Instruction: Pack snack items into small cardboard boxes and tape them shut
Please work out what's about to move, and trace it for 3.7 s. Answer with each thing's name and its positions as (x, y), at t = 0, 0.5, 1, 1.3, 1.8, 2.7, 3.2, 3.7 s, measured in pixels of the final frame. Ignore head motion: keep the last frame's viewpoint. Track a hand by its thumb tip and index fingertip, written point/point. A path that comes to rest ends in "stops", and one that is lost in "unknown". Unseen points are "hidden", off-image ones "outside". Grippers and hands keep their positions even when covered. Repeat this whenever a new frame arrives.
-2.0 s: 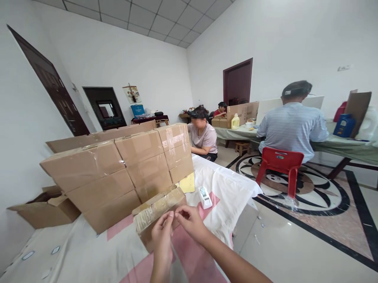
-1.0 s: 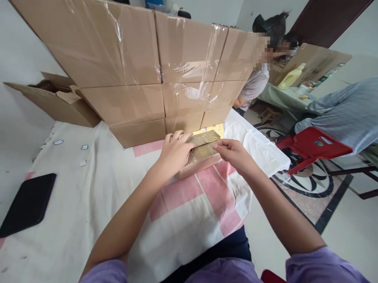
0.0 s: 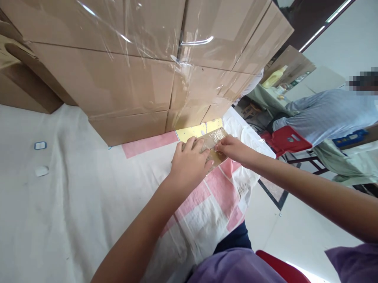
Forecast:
small cardboard box with worn tape: (206, 150) (207, 149) (214, 150) (226, 161) (302, 132) (251, 82) hidden hidden
small brown cardboard box: (25, 80) (25, 80) (25, 80) (25, 80) (25, 80) (25, 80) outside outside
left hand: (212, 159)/(210, 152) (207, 156)/(211, 157) (207, 155)/(212, 157) (205, 156)/(211, 165) (165, 145)/(162, 143) outside outside outside
right hand: (212, 147)/(220, 149) (212, 148)/(220, 152) (223, 152)/(224, 132) (234, 174)/(236, 141) (298, 150)/(314, 146) (93, 155)/(68, 142) (39, 89)/(63, 75) unknown

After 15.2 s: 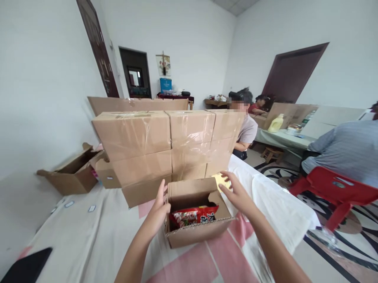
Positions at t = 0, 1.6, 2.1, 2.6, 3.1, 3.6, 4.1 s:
small brown cardboard box: (197, 214) (197, 212) (211, 218) (216, 222) stops
right hand: (218, 184)/(217, 174) (226, 206)/(223, 195) (254, 190)/(248, 188) (251, 190)/(243, 190) stops

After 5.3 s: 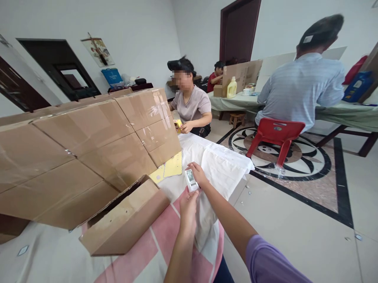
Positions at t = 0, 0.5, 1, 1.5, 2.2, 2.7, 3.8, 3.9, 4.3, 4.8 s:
small brown cardboard box: (125, 218) (125, 218) (125, 218) (125, 218) (125, 218) (122, 205) stops
left hand: (200, 189)/(196, 194) (198, 185)/(195, 191) (199, 193)/(197, 200) (194, 193)/(193, 200) (164, 196)/(170, 199) (120, 206)/(115, 194) (135, 211)/(130, 194) stops
right hand: (190, 164)/(187, 167) (190, 165)/(187, 167) (190, 165)/(187, 167) (191, 164)/(189, 166) (166, 192)/(164, 184) (123, 189)/(125, 186) (136, 192)/(124, 182) (135, 192)/(123, 183) (123, 188)/(120, 174) (135, 192)/(121, 183)

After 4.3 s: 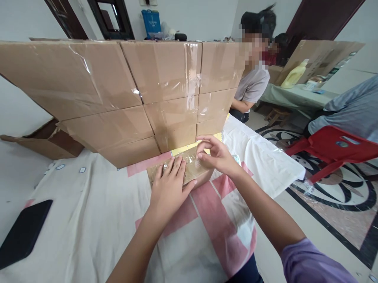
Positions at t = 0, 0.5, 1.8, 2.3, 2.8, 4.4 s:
small brown cardboard box: (180, 170) (179, 169) (188, 171) (266, 146) (240, 122) hidden
small cardboard box with notched flaps: (44, 141) (44, 141) (44, 141) (44, 141) (44, 141) (57, 129)
left hand: (192, 179)/(186, 161) (192, 179)/(185, 160) (210, 191)/(222, 183) unknown
right hand: (198, 155)/(195, 139) (193, 161)/(183, 147) (224, 200)/(223, 166) (284, 158)/(299, 146) (229, 121)/(232, 114) (74, 141)/(76, 140)

